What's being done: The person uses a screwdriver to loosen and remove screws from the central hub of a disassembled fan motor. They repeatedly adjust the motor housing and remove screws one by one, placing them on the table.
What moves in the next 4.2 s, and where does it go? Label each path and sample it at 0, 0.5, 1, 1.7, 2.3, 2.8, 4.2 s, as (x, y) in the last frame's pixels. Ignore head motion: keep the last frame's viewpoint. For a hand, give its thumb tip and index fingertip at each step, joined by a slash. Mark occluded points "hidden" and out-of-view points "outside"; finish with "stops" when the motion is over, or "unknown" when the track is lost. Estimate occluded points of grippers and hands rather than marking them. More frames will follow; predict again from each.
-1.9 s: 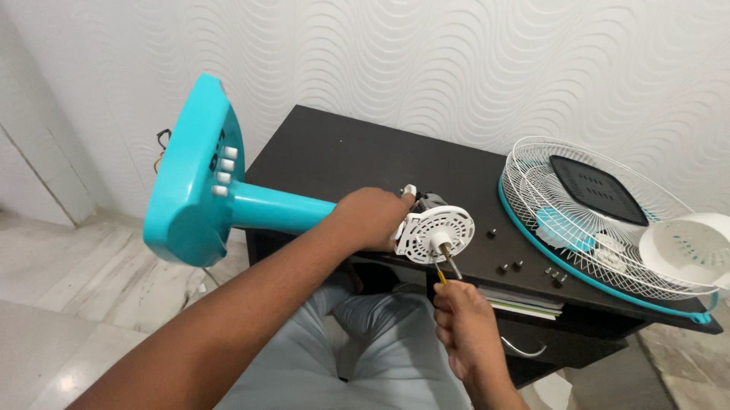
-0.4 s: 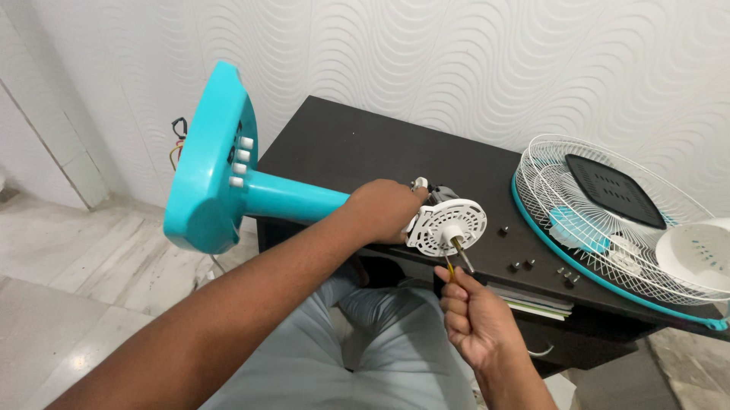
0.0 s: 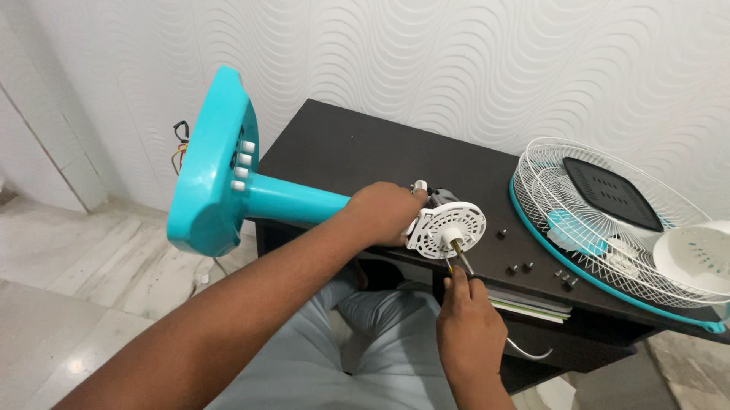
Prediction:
teal table fan body with white motor cover: (285, 202) (286, 198) (284, 202) (284, 202) (293, 175) stops
yellow-handled screwdriver: (451, 271) (451, 270) (450, 270) (448, 266) (502, 298) (484, 267) (478, 273)
left hand: (404, 238)/(415, 196) (403, 234)/(414, 199) (404, 232)/(412, 194) (401, 228)/(408, 197) (381, 240)/(402, 224) (369, 245)/(389, 230) (372, 243)/(393, 230)
right hand: (447, 286)/(459, 274) (458, 269)/(442, 269) (447, 284)/(457, 272) (452, 261)/(439, 261) (482, 291)/(479, 290) (470, 263)/(467, 260) (460, 266)/(474, 246)

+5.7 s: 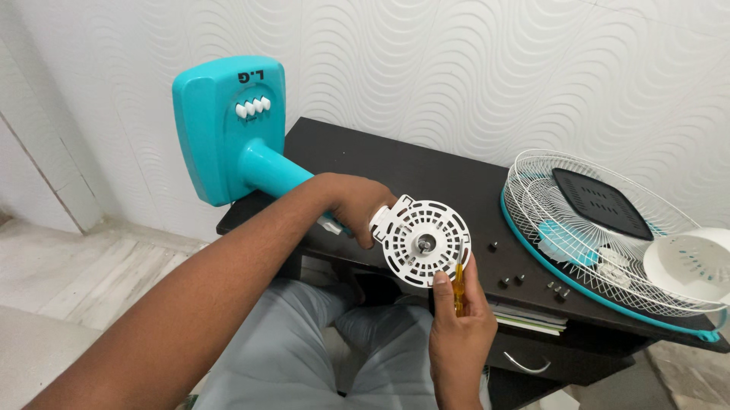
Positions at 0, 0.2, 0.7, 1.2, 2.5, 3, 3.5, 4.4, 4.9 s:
yellow-handled screwdriver: (460, 282) (459, 281) (461, 272) (460, 274) (462, 282) (461, 282) (456, 292) (477, 323) (458, 300)
right hand: (439, 274)/(465, 252) (441, 275)/(463, 253) (444, 268)/(462, 246) (443, 269)/(460, 245) (440, 271)/(463, 256) (440, 274)/(464, 254) (455, 303)/(447, 289) (475, 326)/(485, 313) (446, 289)/(458, 282)

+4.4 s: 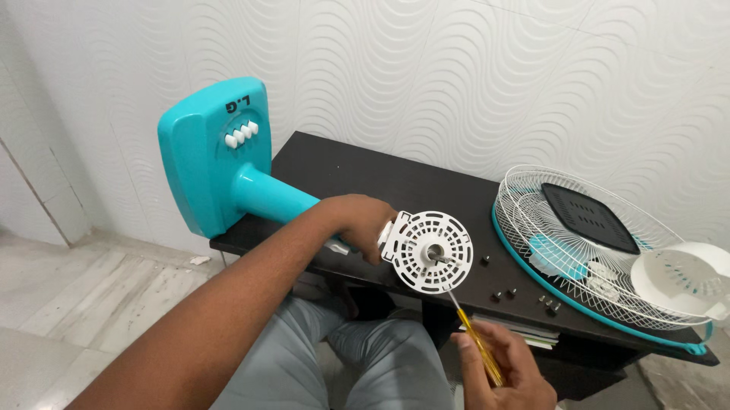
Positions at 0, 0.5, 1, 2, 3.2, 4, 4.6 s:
yellow-handled screwdriver: (474, 337) (456, 315) (455, 313) (450, 303) (453, 300) (450, 301) (457, 296)
right hand: (472, 340)/(482, 327) (444, 304)/(455, 297) (442, 305)/(452, 298) (436, 295)/(452, 303) (442, 299)/(443, 283) (436, 318)/(437, 281) (439, 300)/(449, 284)

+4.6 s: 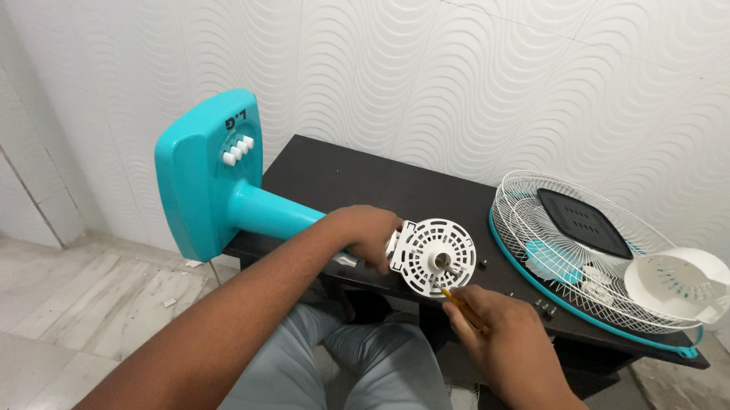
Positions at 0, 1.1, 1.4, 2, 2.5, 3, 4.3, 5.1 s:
yellow-handled screwdriver: (460, 306) (463, 314) (464, 308) (467, 312) (461, 299) (460, 298) (462, 291) (461, 282)
right hand: (442, 310)/(452, 294) (449, 304)/(460, 306) (454, 304)/(463, 310) (450, 304)/(475, 314) (446, 298)/(463, 292) (446, 301)/(463, 290) (451, 298)/(460, 284) (450, 287)/(462, 281)

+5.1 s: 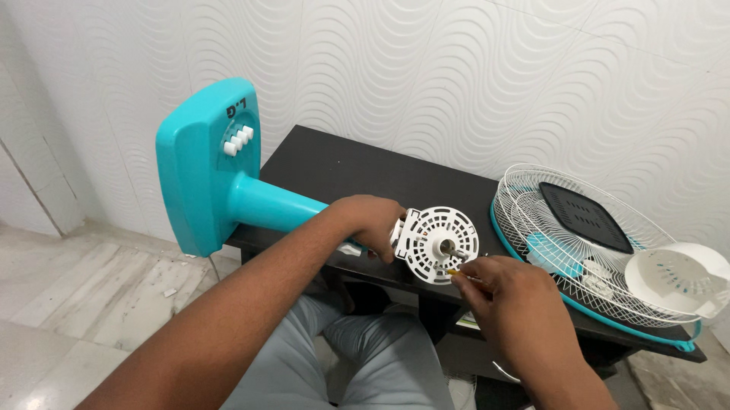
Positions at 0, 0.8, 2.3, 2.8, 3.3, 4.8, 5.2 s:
yellow-handled screwdriver: (463, 276) (462, 286) (501, 268) (490, 253) (486, 258) (476, 312) (469, 298)
left hand: (383, 261)/(401, 239) (381, 260)/(404, 234) (376, 260)/(400, 236) (380, 273)/(396, 243) (422, 243)/(397, 248) (426, 240)/(392, 241) (427, 240)/(393, 237)
right hand: (452, 280)/(464, 275) (451, 289)/(456, 271) (440, 287)/(488, 260) (414, 286)/(487, 246) (413, 287)/(487, 245) (473, 317)/(480, 298) (458, 303)/(465, 289)

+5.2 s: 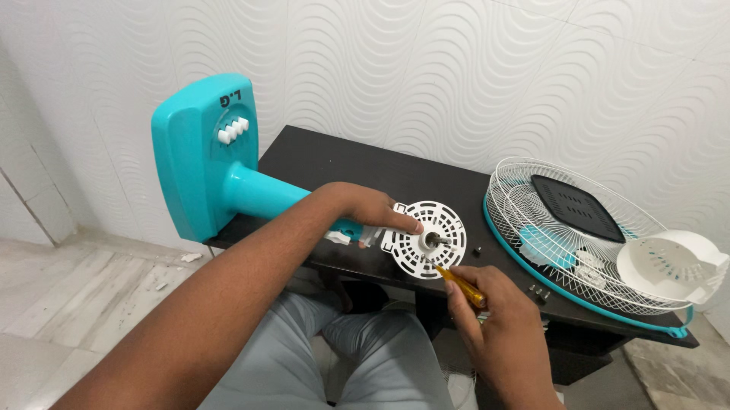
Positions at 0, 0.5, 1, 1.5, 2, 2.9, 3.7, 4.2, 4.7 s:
yellow-handled screwdriver: (460, 285) (455, 280) (454, 277) (456, 279) (455, 277) (447, 281) (444, 282) (436, 290) (431, 290)
left hand: (418, 231)/(385, 231) (418, 231)/(387, 231) (417, 232)/(386, 230) (418, 233)/(386, 233) (419, 234)/(385, 226) (418, 237)/(387, 232) (419, 240)/(392, 229) (416, 251)/(397, 225) (415, 254)/(396, 210)
right hand: (449, 290)/(456, 276) (445, 281)/(453, 270) (445, 279)/(452, 269) (435, 271)/(459, 273) (441, 278)/(468, 280) (441, 284)/(460, 279) (441, 289)/(457, 280) (438, 302)/(447, 298) (429, 309)/(443, 301)

